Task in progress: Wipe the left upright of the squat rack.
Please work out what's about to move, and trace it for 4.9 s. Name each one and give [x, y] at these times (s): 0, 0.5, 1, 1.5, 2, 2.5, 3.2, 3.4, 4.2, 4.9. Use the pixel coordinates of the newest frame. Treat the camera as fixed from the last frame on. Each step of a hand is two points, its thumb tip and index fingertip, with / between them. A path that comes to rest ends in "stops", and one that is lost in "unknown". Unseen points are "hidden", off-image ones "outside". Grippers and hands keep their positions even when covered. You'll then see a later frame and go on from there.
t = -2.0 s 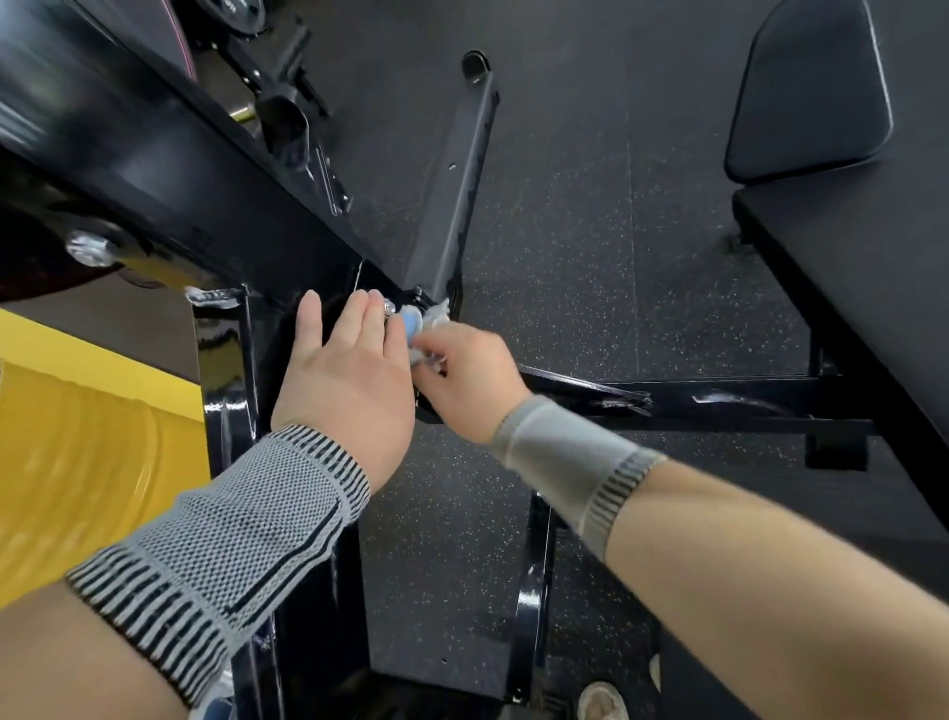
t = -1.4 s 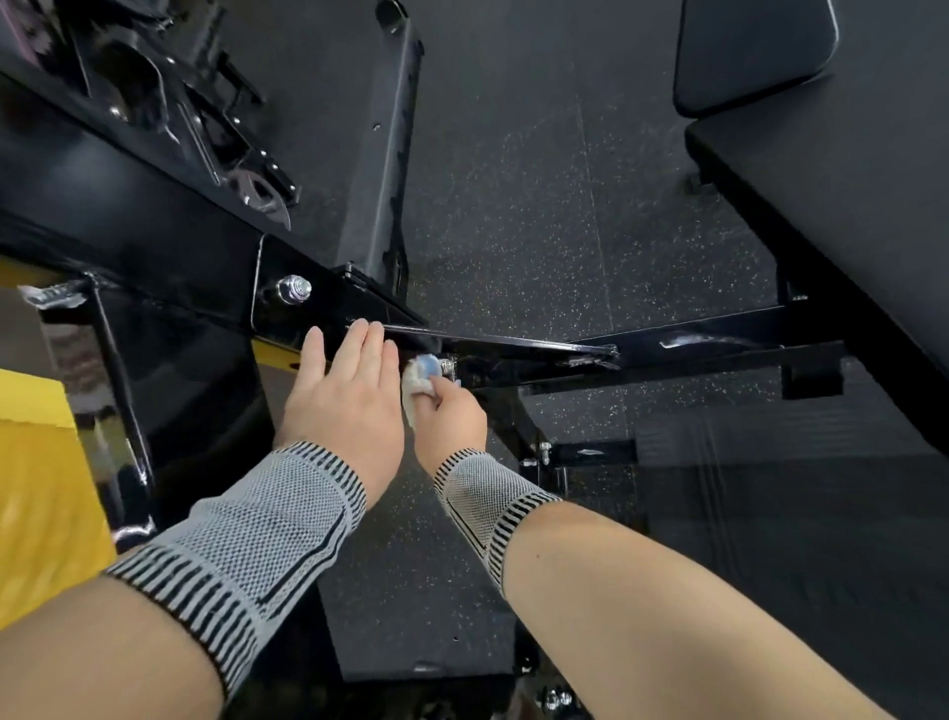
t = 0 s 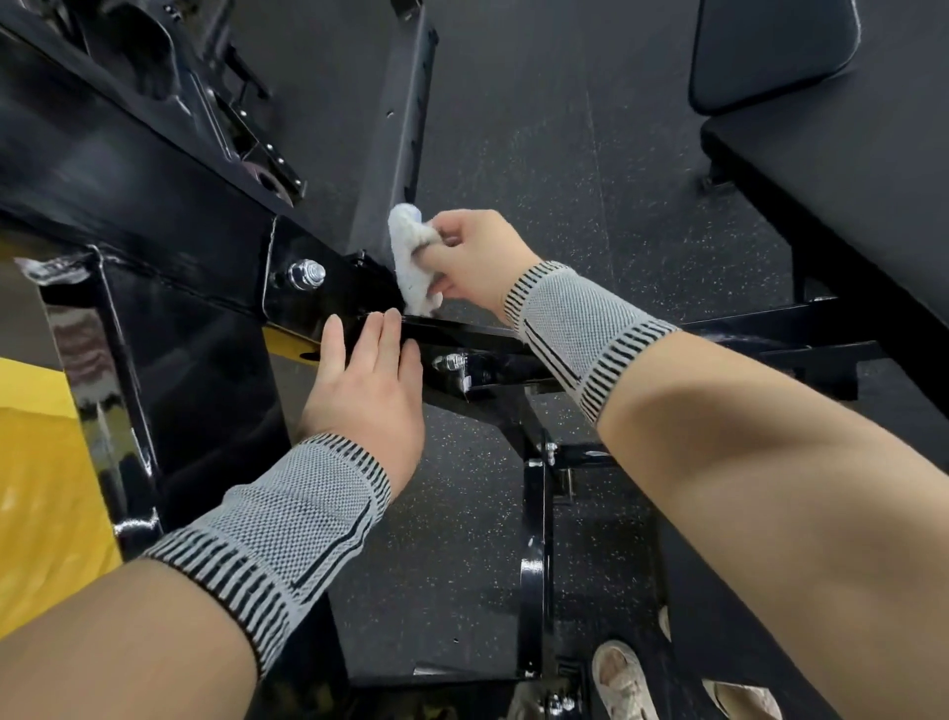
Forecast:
blue and white cleaning cloth: [414, 255] [485, 312] [496, 324] [562, 350] [525, 339] [542, 326] [165, 288] [74, 333] [100, 541] [68, 379]
left hand: [401, 382]/[411, 314] [402, 382]/[408, 350] [405, 390]/[411, 363] [403, 410]/[408, 374] [415, 391]/[422, 318] [443, 392]/[443, 317] [210, 507]/[54, 375] [223, 610]/[125, 553] [223, 628]/[183, 620] [222, 632]/[183, 603]
right hand: [427, 256]/[415, 260] [491, 295]/[497, 310] [525, 338]/[511, 315] [583, 366]/[557, 349] [544, 329]/[530, 322] [573, 338]/[566, 338] [192, 313]/[167, 257] [153, 365]/[93, 343] [173, 565]/[92, 533] [172, 462]/[187, 403]

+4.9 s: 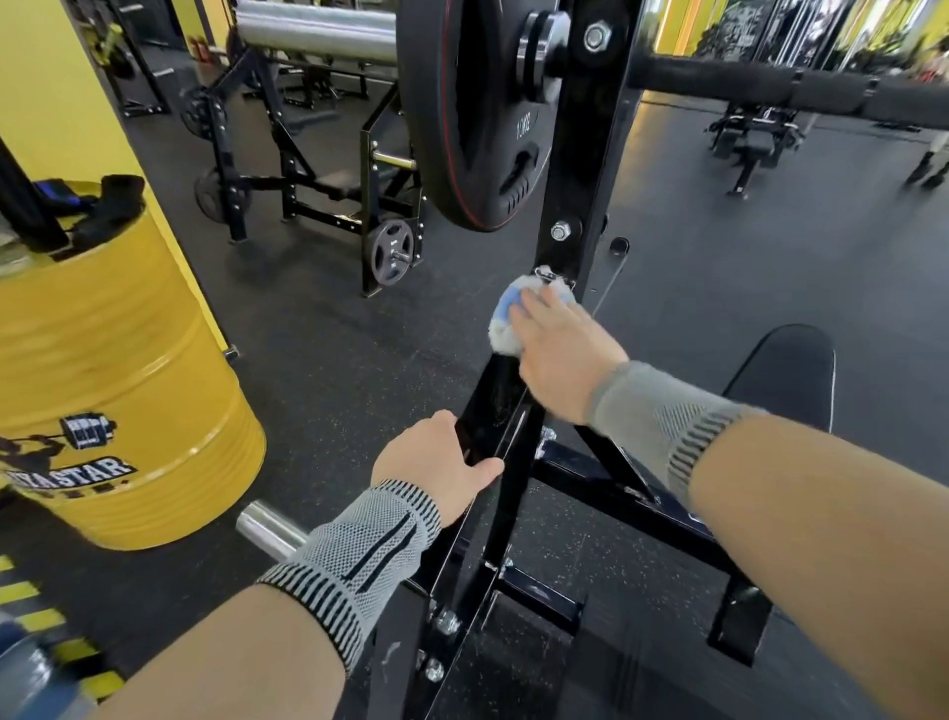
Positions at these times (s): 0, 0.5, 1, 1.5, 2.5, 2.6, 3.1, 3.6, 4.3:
blue and white cleaning cloth: [516, 310] [475, 410] [463, 415] [439, 454] [412, 535] [458, 432] [445, 465] [441, 504] [559, 572]
left hand: [499, 451]/[457, 431] [499, 453]/[458, 442] [498, 455]/[461, 448] [466, 533]/[438, 511] [407, 595]/[414, 548] [397, 595]/[398, 530] [349, 599]/[374, 532] [350, 590]/[381, 526] [479, 531]/[486, 520]
right hand: [530, 368]/[533, 350] [499, 440]/[475, 419] [489, 458]/[462, 439] [468, 493]/[435, 471] [451, 569]/[428, 570] [489, 467]/[467, 469] [477, 486]/[460, 471] [478, 553]/[442, 516] [599, 536]/[578, 533]

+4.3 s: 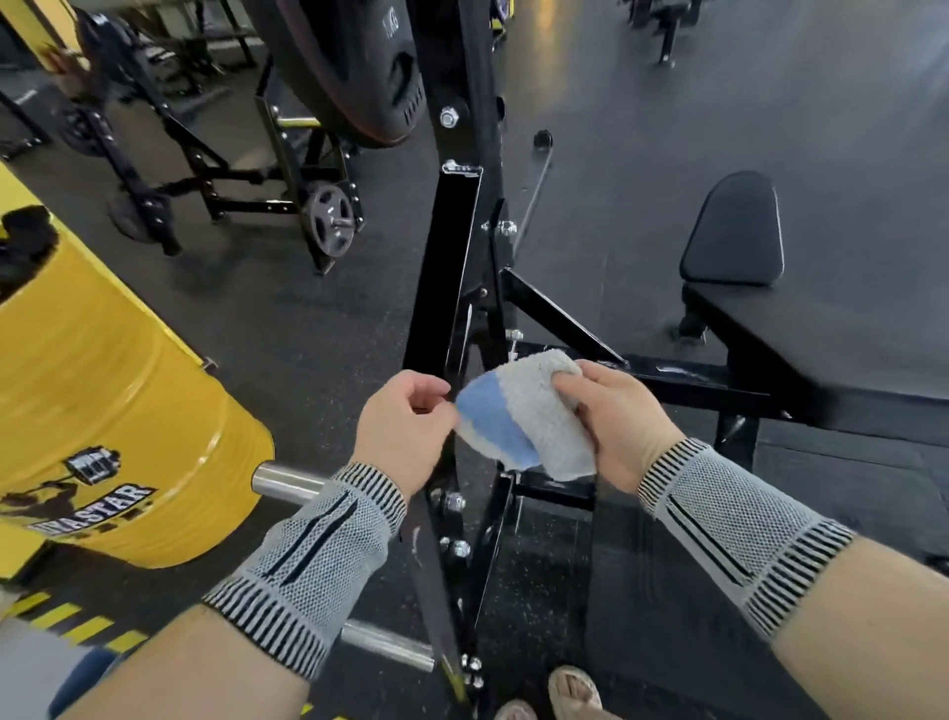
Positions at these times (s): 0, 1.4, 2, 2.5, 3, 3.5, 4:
blue and white cleaning cloth: [523, 414] [491, 223] [490, 228] [486, 232] [484, 264] [476, 313] [471, 366]
left hand: [448, 402]/[451, 391] [462, 313]/[450, 306] [460, 314]/[444, 309] stops
right hand: [551, 376]/[533, 380] [494, 231]/[502, 249] [500, 218]/[491, 219] [497, 219]/[490, 220] [487, 262]/[486, 262] [474, 315]/[476, 319] [476, 341]/[480, 351]

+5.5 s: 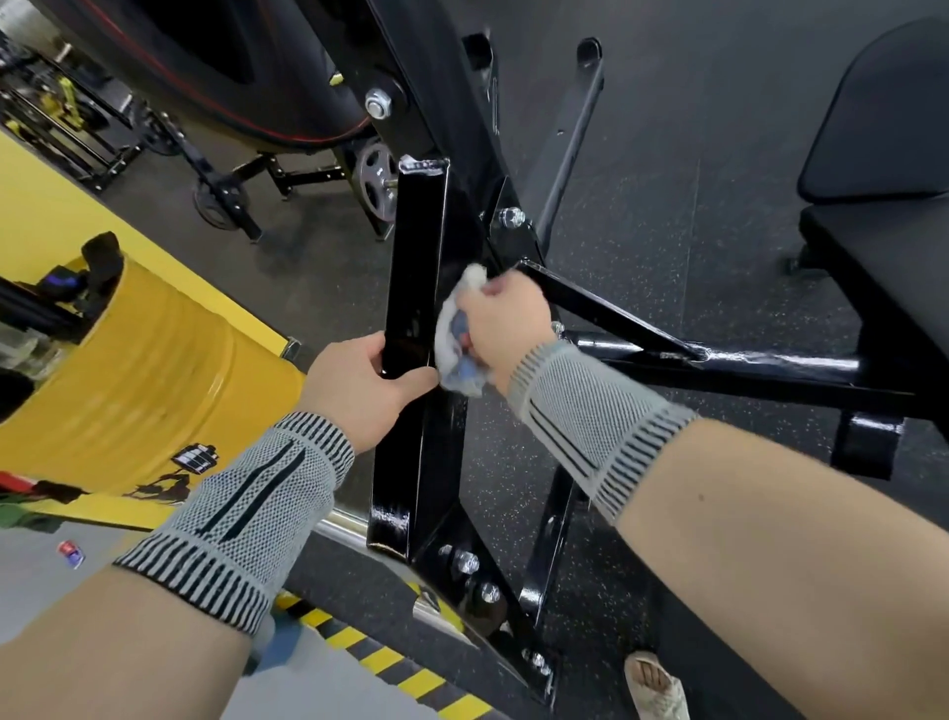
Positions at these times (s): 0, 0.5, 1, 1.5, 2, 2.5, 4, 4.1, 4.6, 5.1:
blue and white cleaning cloth: [460, 333] [455, 372] [495, 368] [457, 370] [475, 358] [463, 337] [477, 357] [462, 351] [479, 347] [450, 444]
right hand: [465, 284]/[472, 304] [464, 326]/[469, 341] [513, 342]/[518, 339] [457, 384]/[448, 364] [479, 358]/[479, 324] [470, 347]/[467, 352] [474, 325]/[482, 330] [467, 317]/[474, 321] [481, 318]/[479, 330] [465, 406]/[470, 414]

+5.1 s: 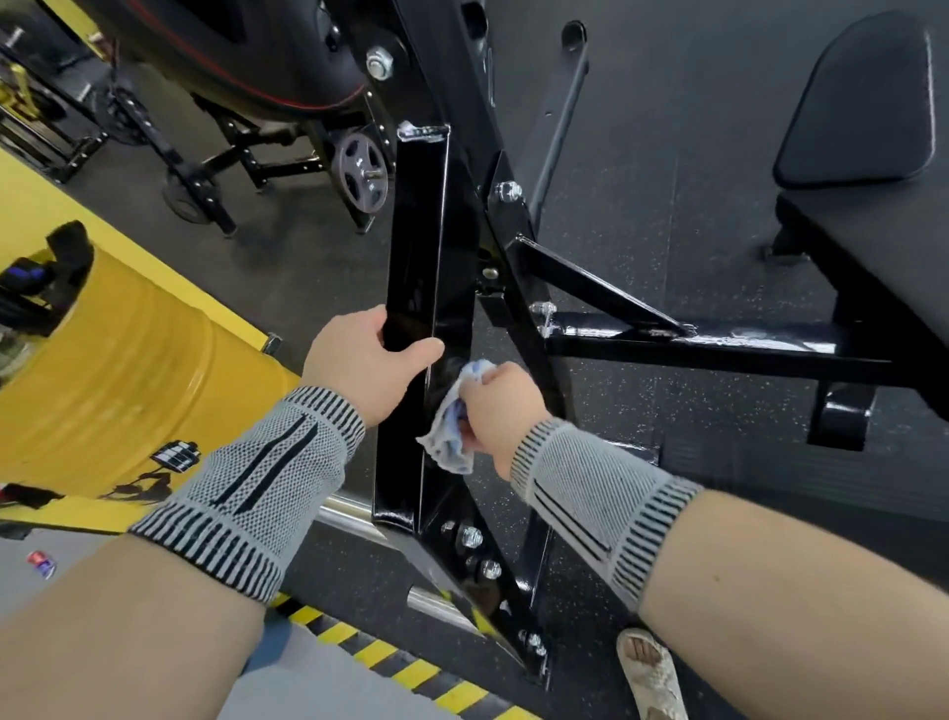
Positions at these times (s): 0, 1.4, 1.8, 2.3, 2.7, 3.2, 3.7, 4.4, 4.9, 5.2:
blue and white cleaning cloth: [452, 419] [435, 479] [387, 385] [371, 489] [391, 535] [452, 518] [448, 529] [472, 577] [474, 561] [472, 575]
left hand: [437, 338]/[416, 343] [382, 449]/[401, 419] [353, 468]/[379, 446] [343, 519]/[366, 480] [347, 553]/[358, 506] [410, 536]/[392, 474] [422, 534]/[402, 487] [414, 553]/[390, 484] [407, 563]/[415, 533] [387, 557]/[410, 514]
right hand: [466, 380]/[471, 388] [449, 439]/[456, 443] [422, 402]/[410, 387] [397, 503]/[381, 486] [428, 544]/[390, 529] [457, 539]/[453, 549] [448, 555]/[440, 600] [464, 591]/[454, 598] [485, 569]/[467, 587] [477, 579]/[466, 576]

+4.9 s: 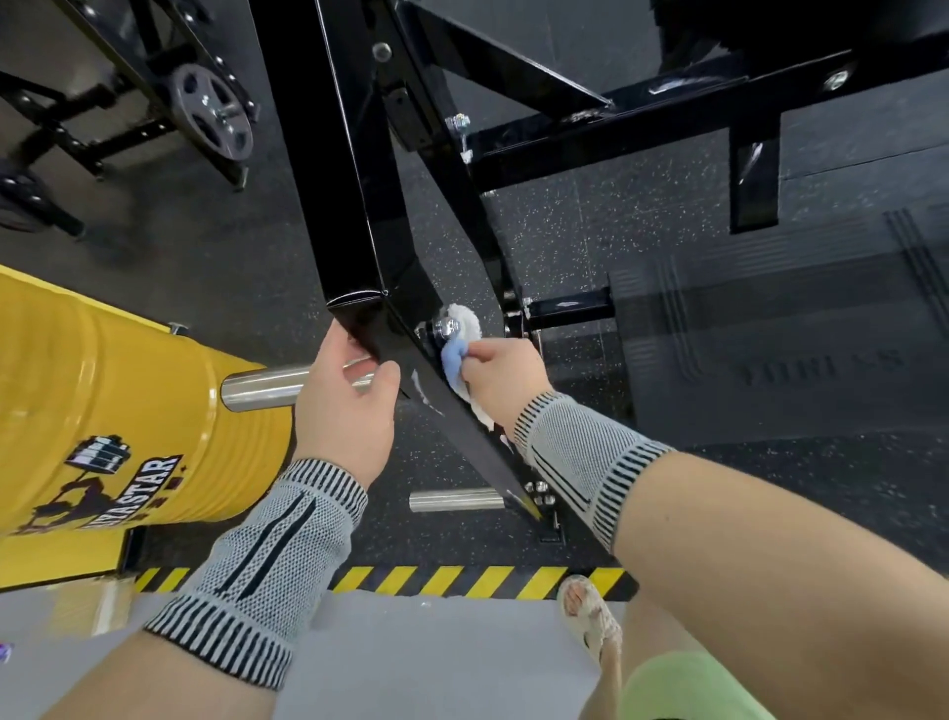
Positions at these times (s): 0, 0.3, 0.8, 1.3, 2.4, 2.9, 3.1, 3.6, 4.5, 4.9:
blue and white cleaning cloth: [460, 358] [463, 375] [462, 395] [463, 362] [494, 416] [492, 403] [498, 416] [500, 433] [508, 458] [518, 470]
left hand: [387, 359]/[385, 325] [362, 361]/[372, 310] [400, 402]/[373, 359] [430, 431]/[395, 387] [466, 439]/[450, 427] [484, 415]/[444, 421] [484, 414]/[451, 438] [487, 416]/[450, 443] [485, 431]/[467, 438] [490, 456]/[476, 441]
right hand: [473, 367]/[461, 381] [468, 376]/[456, 379] [473, 407]/[461, 401] [474, 367]/[457, 353] [499, 418]/[490, 410] [496, 403]/[489, 397] [506, 413]/[495, 410] [503, 425]/[496, 421] [515, 459]/[503, 453] [523, 470]/[517, 467]

